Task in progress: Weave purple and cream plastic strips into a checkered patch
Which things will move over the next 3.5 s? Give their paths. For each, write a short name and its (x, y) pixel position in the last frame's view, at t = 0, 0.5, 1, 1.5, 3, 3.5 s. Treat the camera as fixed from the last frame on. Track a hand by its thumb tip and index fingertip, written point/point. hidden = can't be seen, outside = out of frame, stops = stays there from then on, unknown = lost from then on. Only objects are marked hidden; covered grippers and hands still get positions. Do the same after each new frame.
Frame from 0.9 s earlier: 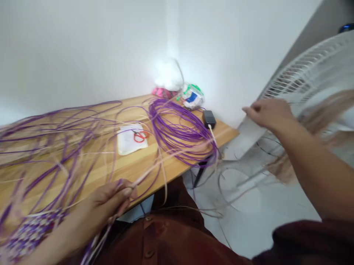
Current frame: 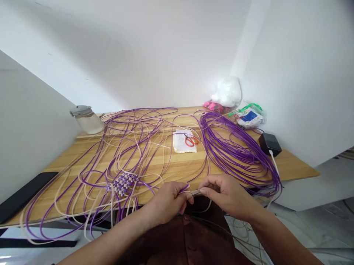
red-handled scissors: (190, 141) (190, 141) (190, 141) (190, 141) (199, 163) (195, 165)
bunch of purple and cream strips: (183, 191) (182, 195) (181, 181) (162, 168) (162, 164) (163, 165)
long cream plastic strip: (195, 192) (192, 194) (189, 183) (179, 155) (175, 155) (176, 156)
left hand: (188, 194)/(192, 204) (186, 198)/(188, 208) (190, 186)/(188, 194) (175, 152)/(175, 157) (175, 155)/(177, 157) (176, 157)/(178, 160)
right hand: (202, 190)/(202, 194) (199, 193)/(199, 200) (193, 183)/(194, 188) (184, 153)/(185, 159) (185, 156)/(195, 166) (180, 163)/(190, 165)

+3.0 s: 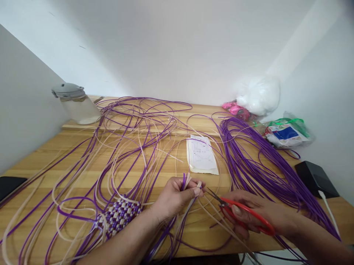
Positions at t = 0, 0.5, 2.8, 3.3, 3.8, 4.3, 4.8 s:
red-handled scissors: (239, 212) (229, 210) (212, 166) stops
bunch of purple and cream strips: (180, 202) (181, 203) hidden hidden hidden (288, 173) (298, 166)
long cream plastic strip: (201, 191) (202, 193) outside (326, 154) (338, 168) (353, 173) (330, 163)
right hand: (227, 210)/(235, 222) (214, 216)/(227, 218) outside (331, 160)/(327, 166) outside/(343, 188) outside/(353, 181) (317, 180)/(325, 174)

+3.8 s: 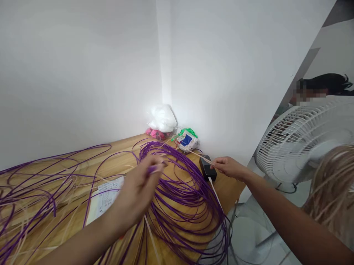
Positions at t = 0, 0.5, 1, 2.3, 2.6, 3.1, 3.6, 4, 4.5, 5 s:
bunch of purple and cream strips: hidden (183, 179) (193, 165) (139, 244) hidden hidden hidden hidden hidden hidden
long cream plastic strip: (204, 158) (209, 158) (205, 154) (167, 194) hidden hidden hidden hidden hidden hidden
right hand: (212, 163)/(212, 169) (214, 159)/(212, 163) (205, 169)/(208, 161) (181, 185)/(175, 182) outside unknown

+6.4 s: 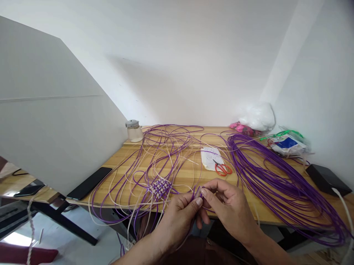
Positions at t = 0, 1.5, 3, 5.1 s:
bunch of purple and cream strips: (197, 194) (196, 194) (192, 171) (191, 221)
left hand: (204, 197)/(207, 213) (201, 195)/(201, 215) (201, 164)/(202, 178) unknown
right hand: (203, 191)/(201, 194) (204, 199)/(194, 182) (199, 177)/(184, 170) (213, 211)/(223, 223)

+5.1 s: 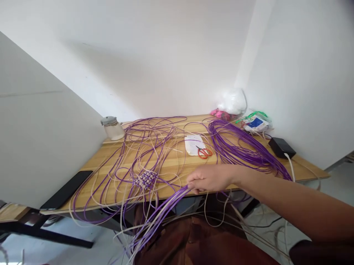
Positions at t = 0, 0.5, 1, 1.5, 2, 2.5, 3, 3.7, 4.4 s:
bunch of purple and cream strips: (173, 200) (171, 201) (168, 217) (188, 196) (189, 184) (184, 187) (183, 186) (188, 184) (189, 187)
right hand: (192, 188)/(200, 196) (177, 200)/(186, 205) (190, 205)/(199, 210) (196, 189)/(195, 192) (192, 184)/(190, 192) (190, 188)/(188, 189) (201, 179)/(202, 188) (202, 176)/(202, 165) (202, 179)/(203, 186)

